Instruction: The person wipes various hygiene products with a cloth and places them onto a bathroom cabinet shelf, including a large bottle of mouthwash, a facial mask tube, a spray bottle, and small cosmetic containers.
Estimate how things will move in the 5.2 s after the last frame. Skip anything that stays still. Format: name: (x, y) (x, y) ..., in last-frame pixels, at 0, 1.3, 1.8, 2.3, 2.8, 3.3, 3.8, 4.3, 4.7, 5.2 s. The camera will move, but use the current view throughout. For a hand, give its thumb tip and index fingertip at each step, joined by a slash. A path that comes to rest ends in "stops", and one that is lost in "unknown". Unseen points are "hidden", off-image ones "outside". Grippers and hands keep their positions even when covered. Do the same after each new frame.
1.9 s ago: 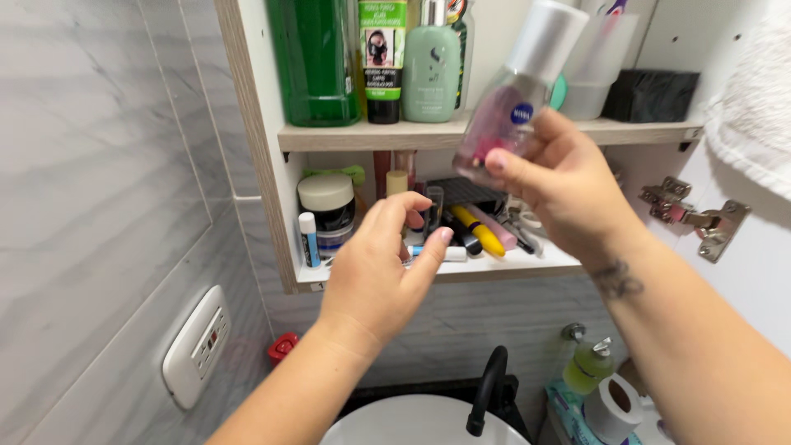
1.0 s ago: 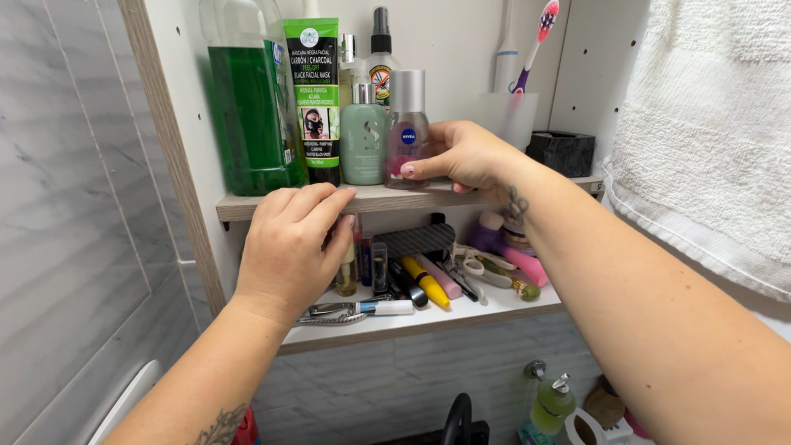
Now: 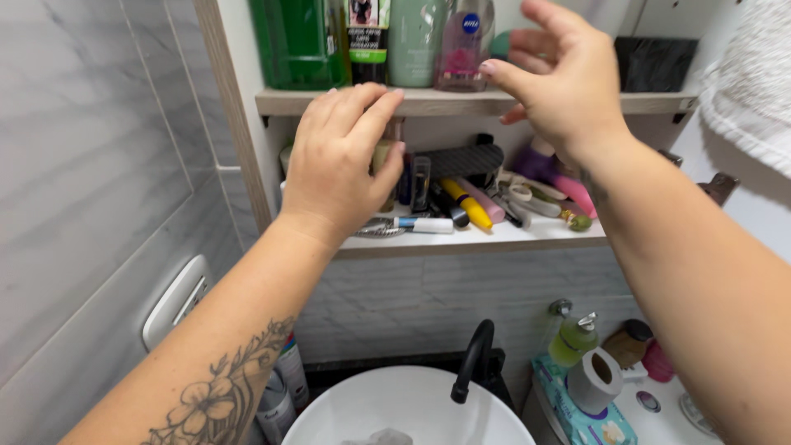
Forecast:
small pink nail polish remover bottle: hidden outside outside (411, 439) (402, 425) (410, 392) (486, 220) (498, 53) (485, 56) (506, 53)
light grey cloth: (381, 438) (318, 342) (356, 425) (374, 417) (367, 441) (357, 414) stops
left hand: (399, 144)/(398, 91) (324, 358)/(300, 353) outside/(345, 418) (398, 443)/(401, 407) outside/(378, 431) (395, 416)/(404, 402) (430, 299)/(422, 264) (417, 145)/(413, 127) (412, 156)/(410, 141) (410, 162)/(409, 142)
right hand: (487, 74)/(523, 7) outside outside (407, 418)/(395, 411) (409, 412)/(405, 391) (422, 375)/(408, 352) (481, 247)/(471, 237) (498, 77)/(490, 60) (488, 85)/(483, 66) (507, 89)/(509, 73)

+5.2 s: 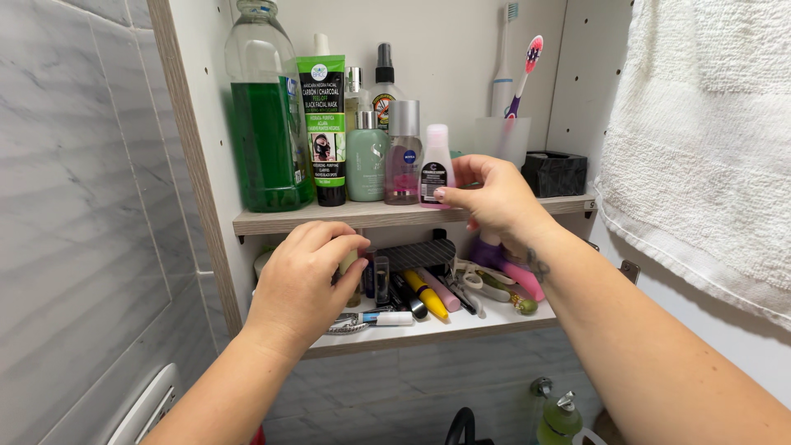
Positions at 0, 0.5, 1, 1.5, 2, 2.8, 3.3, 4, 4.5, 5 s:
white bottle with purple label: hidden hidden hidden hidden hidden outside outside outside (383, 442) (509, 223)
left hand: (362, 262)/(359, 247) (367, 270)/(365, 251) (372, 272)/(369, 252) (370, 281)/(367, 260) outside/(389, 410) (308, 437)/(295, 434) outside/(343, 425) outside outside/(380, 417) (468, 281)/(458, 228)
right hand: (440, 195)/(442, 181) (442, 192)/(444, 169) (417, 193)/(442, 157) (418, 188)/(447, 152) (376, 433)/(378, 414) outside outside outside outside (507, 245)/(518, 218)

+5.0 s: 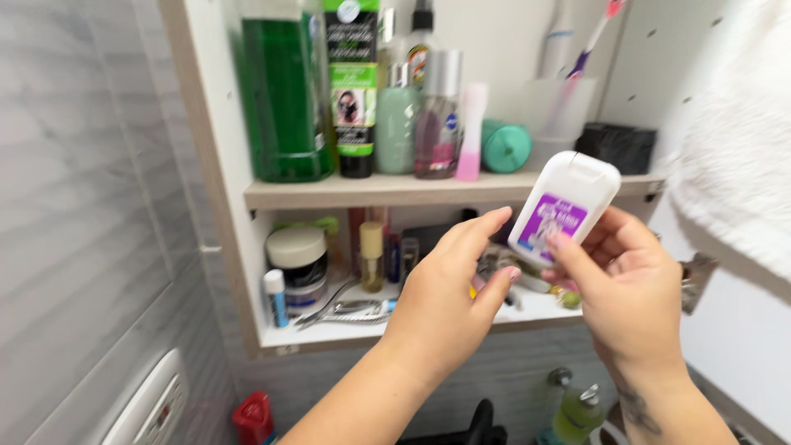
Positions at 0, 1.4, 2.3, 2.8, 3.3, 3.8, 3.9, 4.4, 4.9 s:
white bottle with purple label: (564, 210) (551, 130) (557, 131) (573, 131) stops
blue dental floss case: outside outside outside outside outside outside outside (393, 414) (512, 154)
left hand: (512, 276)/(503, 213) (553, 143)/(533, 144) (567, 151)/(523, 121) (568, 155)/(541, 125) (396, 437)/(383, 423) outside outside (383, 434)/(373, 411) (514, 173)/(503, 140)
right hand: (557, 236)/(569, 204) (570, 153)/(580, 121) (572, 159)/(604, 117) (569, 173)/(585, 155) (397, 442)/(393, 428) outside outside (395, 427)/(391, 409) (526, 166)/(527, 132)

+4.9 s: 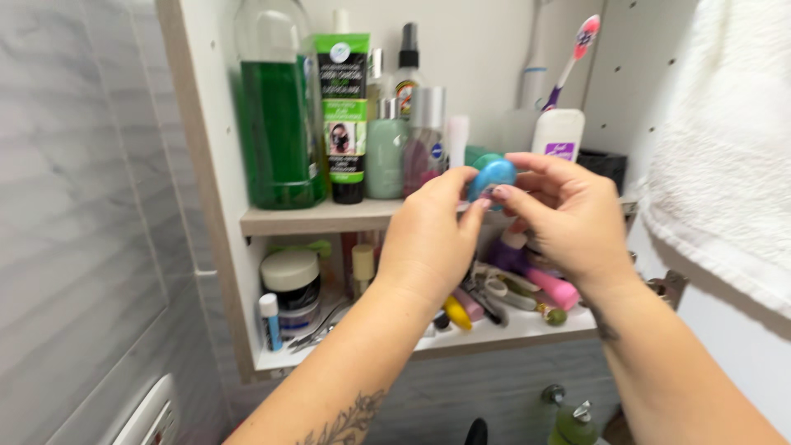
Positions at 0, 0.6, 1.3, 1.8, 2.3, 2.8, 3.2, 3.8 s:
left hand: (491, 198)/(480, 168) (490, 186)/(475, 179) (486, 188)/(475, 189) (486, 187)/(472, 187) (451, 264)/(439, 263) outside outside outside
right hand: (502, 191)/(503, 160) (496, 182)/(502, 150) (499, 184)/(502, 161) (496, 186)/(500, 162) (491, 240)/(496, 220) (363, 442)/(361, 424) outside outside

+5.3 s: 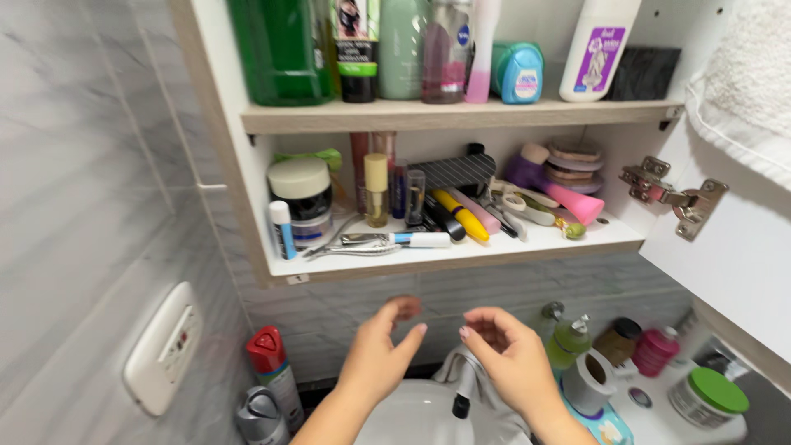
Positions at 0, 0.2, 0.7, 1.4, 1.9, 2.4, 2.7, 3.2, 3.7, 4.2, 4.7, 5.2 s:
black jar with cream lid: (300, 189) (300, 189) (300, 189) (298, 184) (295, 193) (306, 196) (306, 207) (304, 224) (343, 392) outside outside outside
blue ChapStick with white cap: (283, 230) (283, 230) hidden hidden (277, 242) (264, 265) (256, 282) (247, 325) (289, 408) outside outside outside
left hand: (421, 331)/(414, 305) (381, 280)/(366, 255) (293, 228)/(263, 160) (282, 237)/(283, 196) (283, 252)/(272, 222) (277, 276)/(255, 263) (262, 301)/(233, 300) (248, 347)/(216, 347) (282, 432)/(265, 427) outside outside outside
right hand: (466, 336)/(468, 323) (429, 269)/(432, 255) (312, 210)/(342, 133) (287, 216)/(323, 143) (280, 236)/(309, 147) (287, 237)/(307, 161) (283, 251)/(306, 170) (285, 271)/(305, 189) (323, 440)/(344, 360) outside/(397, 433) outside outside/(378, 442)

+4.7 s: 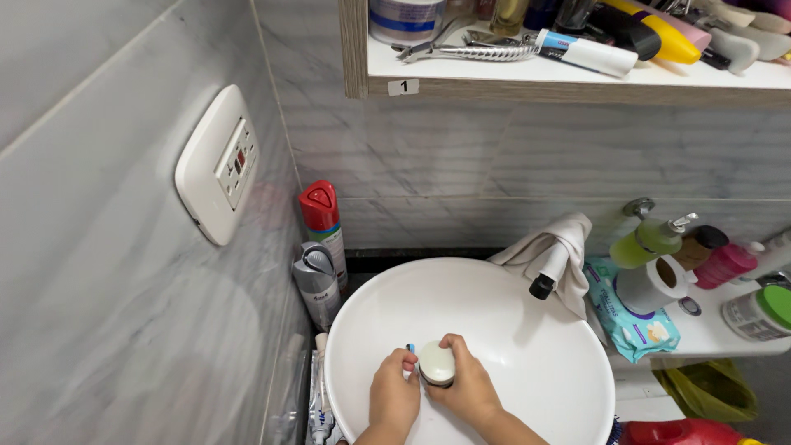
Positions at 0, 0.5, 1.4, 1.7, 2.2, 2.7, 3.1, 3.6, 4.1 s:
black jar with cream lid: (436, 365) (424, 356) (421, 369) (429, 380) (429, 380) (429, 380) hidden hidden hidden
metal cuticle nippers: (466, 52) (466, 52) (466, 52) (466, 52) (466, 52) (466, 52) (494, 60) (485, 48) (492, 67)
left hand: (413, 375)/(412, 361) (409, 378)/(407, 353) (396, 375)/(395, 354) (400, 338)/(396, 320) (584, 153)/(582, 74) (577, 52)/outside (533, 15)/outside (529, 5)/outside (582, 10)/outside
right hand: (426, 385)/(443, 345) (413, 383)/(434, 336) (412, 394)/(424, 329) (431, 338)/(442, 295) (643, 126)/(680, 49) (614, 47)/outside (564, 26)/outside (562, 38)/(546, 16) (565, 46)/(551, 31)

